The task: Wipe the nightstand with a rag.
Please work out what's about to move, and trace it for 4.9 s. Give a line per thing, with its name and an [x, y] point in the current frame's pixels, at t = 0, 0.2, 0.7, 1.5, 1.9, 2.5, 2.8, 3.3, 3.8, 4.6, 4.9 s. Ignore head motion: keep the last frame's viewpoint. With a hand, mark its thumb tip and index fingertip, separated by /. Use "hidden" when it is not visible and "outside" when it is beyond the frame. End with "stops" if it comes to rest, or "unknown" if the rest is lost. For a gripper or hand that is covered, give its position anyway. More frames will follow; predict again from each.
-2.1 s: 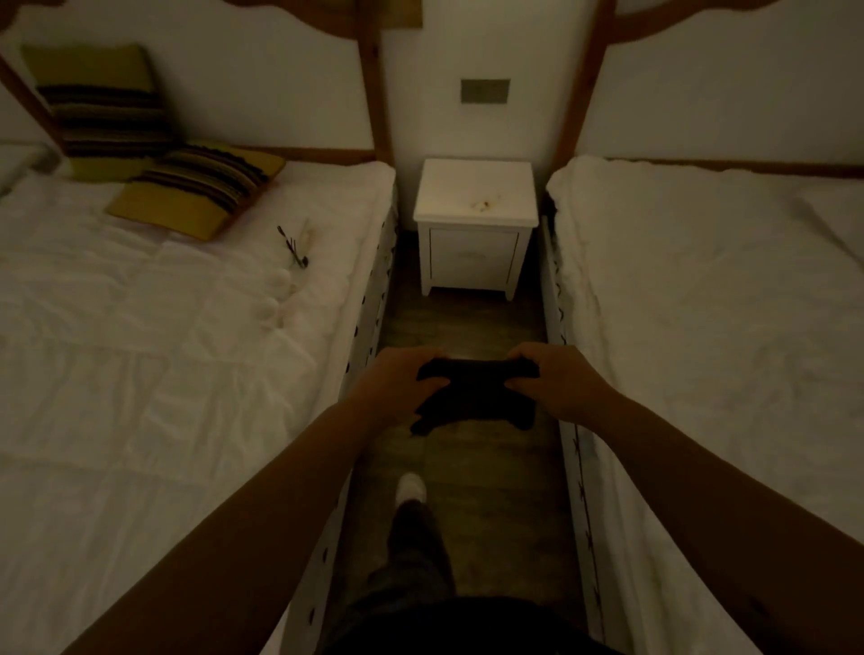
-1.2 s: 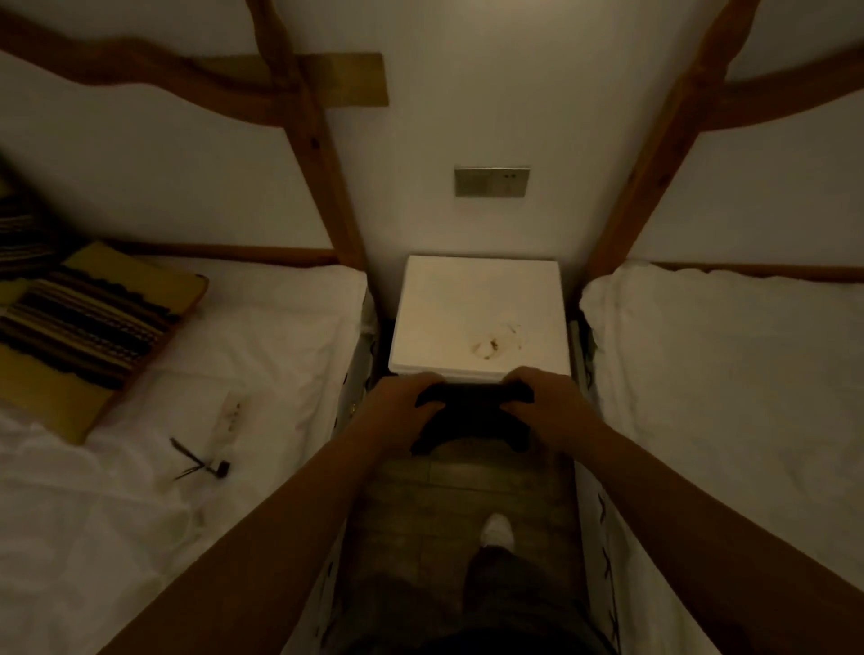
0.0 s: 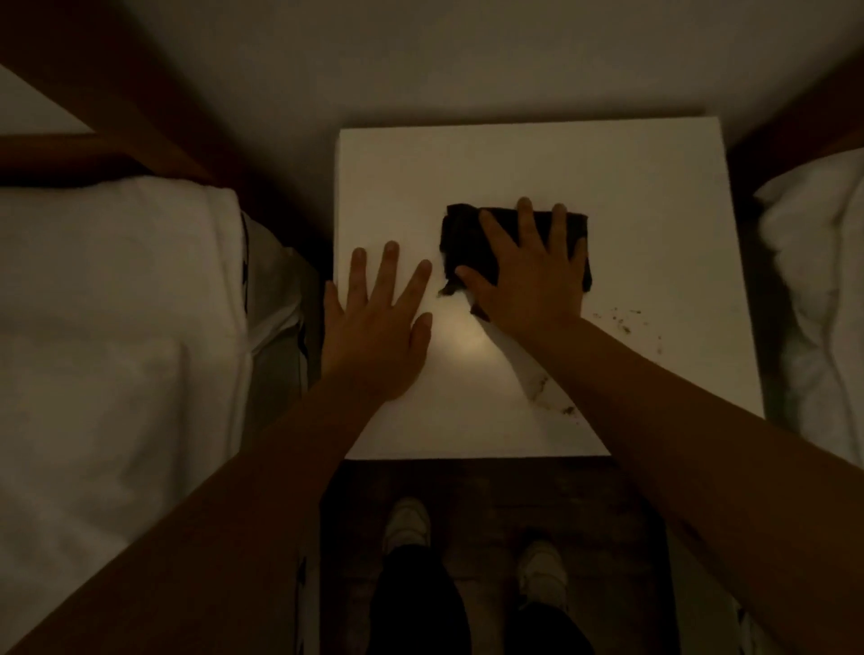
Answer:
dark green rag: [513, 253] [493, 265] [483, 444] [565, 292] [484, 444] [654, 328] [523, 450] [670, 386] [509, 424] [312, 451] [295, 517]
left hand: [426, 311]/[418, 257] [413, 308]/[413, 260] [450, 333]/[421, 276] [456, 333]/[448, 278] [448, 328]/[445, 280] [450, 330]/[444, 280] [450, 331]/[445, 280] [439, 339]/[432, 294] [410, 415]/[400, 368] [290, 461]/[288, 446] [270, 518]/[260, 503]
right hand: [460, 268]/[489, 211] [461, 280]/[470, 238] [464, 503]/[437, 468] [547, 315]/[552, 287] [465, 494]/[448, 464] [635, 351]/[639, 325] [527, 462]/[515, 432] [632, 411]/[663, 366] [483, 452]/[506, 405] [319, 507]/[298, 442] [291, 568]/[299, 460]

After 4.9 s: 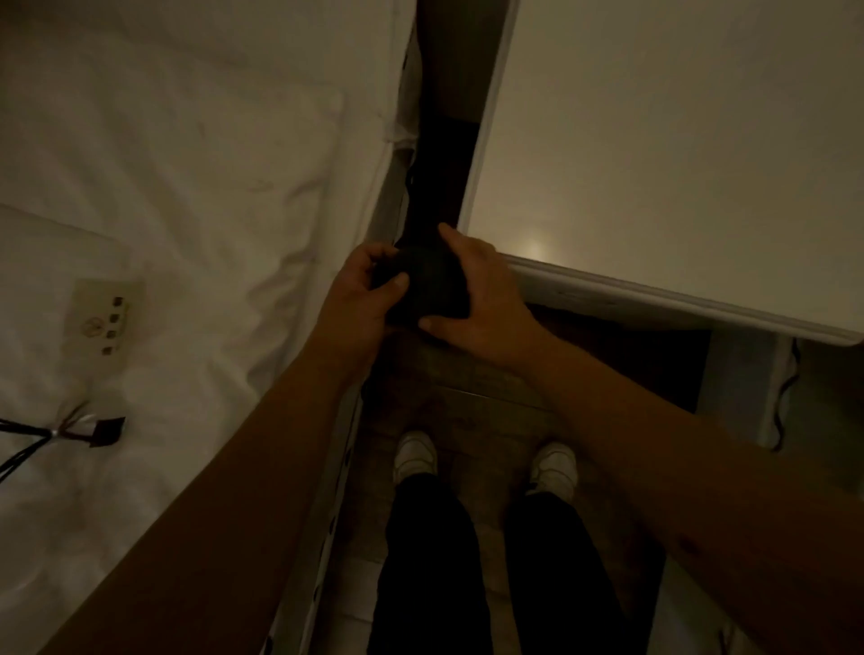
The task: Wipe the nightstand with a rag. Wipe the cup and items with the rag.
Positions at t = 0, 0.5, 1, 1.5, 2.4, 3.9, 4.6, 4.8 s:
dark green rag: [427, 281] [346, 345] [57, 517] outside outside outside outside outside
left hand: [404, 276]/[402, 256] [306, 326]/[280, 296] outside outside outside outside outside outside
right hand: [416, 321]/[437, 236] [359, 303]/[359, 280] [88, 486]/[93, 482] outside outside outside outside outside

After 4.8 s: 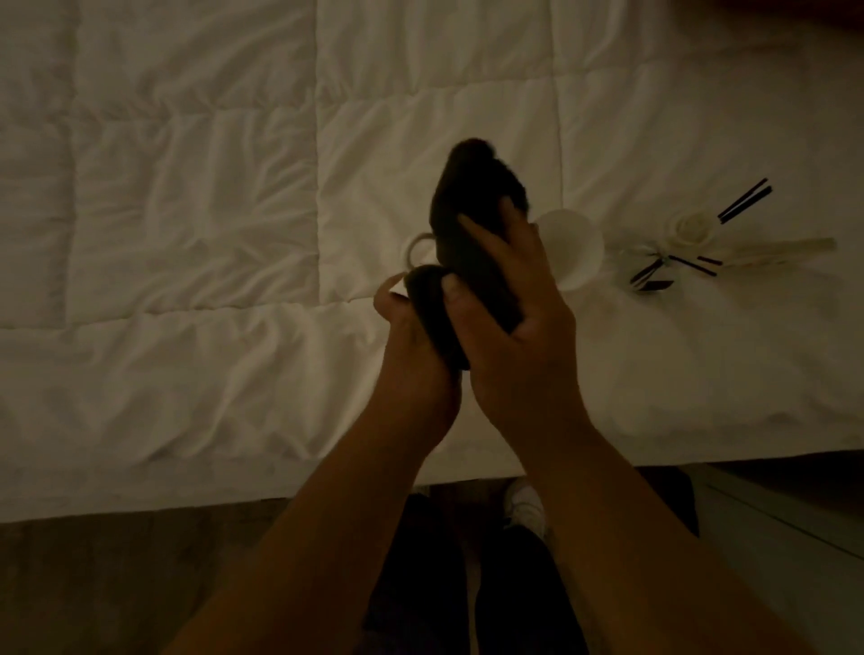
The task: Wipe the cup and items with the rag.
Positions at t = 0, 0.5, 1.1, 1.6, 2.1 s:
dark green rag: [473, 243] [513, 314] [596, 374] [619, 358] [575, 377]
white mug: [443, 254] [480, 243] [404, 252] [415, 255] [415, 255]
white mug: [567, 250] [567, 250] [567, 250] [573, 257] [567, 309]
left hand: [478, 286]/[463, 276] [442, 259]/[450, 243] [452, 277]/[392, 200] [587, 306]/[560, 200] [583, 357]/[625, 286]
right hand: [452, 271]/[465, 206] [524, 275]/[500, 242] [626, 366]/[588, 328] [638, 346]/[641, 311] [555, 350]/[545, 322]

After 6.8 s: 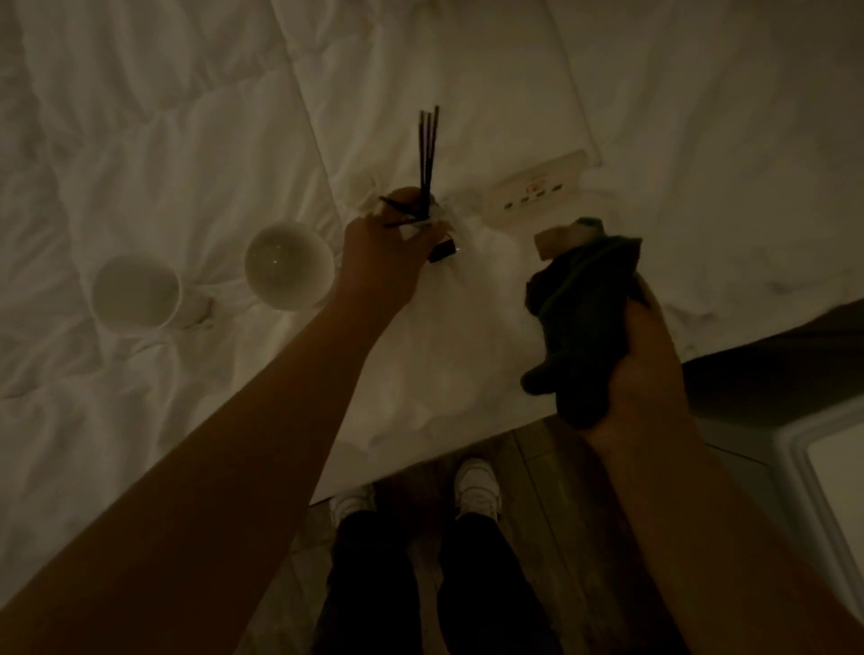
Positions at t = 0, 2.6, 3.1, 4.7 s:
dark green rag: [585, 321] [482, 288] [567, 297] [517, 172]
reed diffuser with white flower: [425, 227] [406, 222] [396, 217] [415, 182]
no-smoking sign: [536, 188] [536, 188] [536, 188] [482, 164]
left hand: [435, 225]/[429, 203] [443, 232]/[431, 218] [424, 227]/[387, 197] [510, 153]/[537, 151]
right hand: [611, 281]/[576, 264] [475, 278]/[466, 284] [573, 272]/[575, 304] [508, 181]/[509, 166]

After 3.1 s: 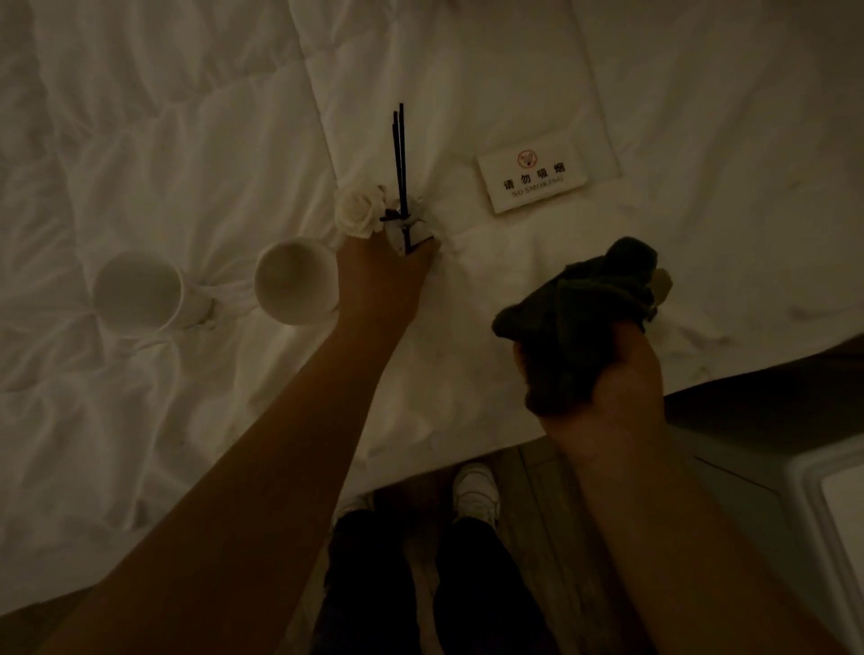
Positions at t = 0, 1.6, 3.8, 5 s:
dark green rag: [578, 321] [533, 184] [805, 164] [736, 277]
reed diffuser with white flower: [404, 227] [425, 195] stops
no-smoking sign: [532, 172] [499, 171] [679, 206] [577, 150]
left hand: [433, 236]/[397, 203] [526, 165]/[554, 163] [644, 210]/[665, 208] [597, 184]/[578, 140]
right hand: [585, 294]/[586, 330] [522, 195]/[524, 177] [729, 193]/[760, 140] [713, 279]/[760, 211]

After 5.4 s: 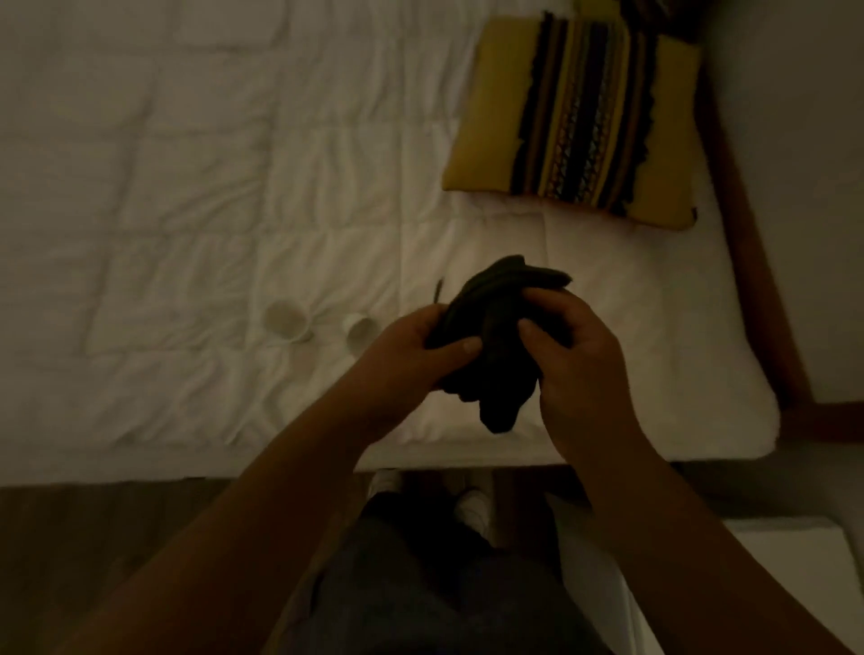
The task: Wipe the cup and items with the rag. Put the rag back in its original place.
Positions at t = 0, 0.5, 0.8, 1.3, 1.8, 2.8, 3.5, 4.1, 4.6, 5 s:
dark green rag: [497, 338] outside hidden hidden hidden hidden outside outside outside outside
left hand: [476, 344]/[478, 326] outside unknown
right hand: [520, 315]/[523, 281] outside unknown

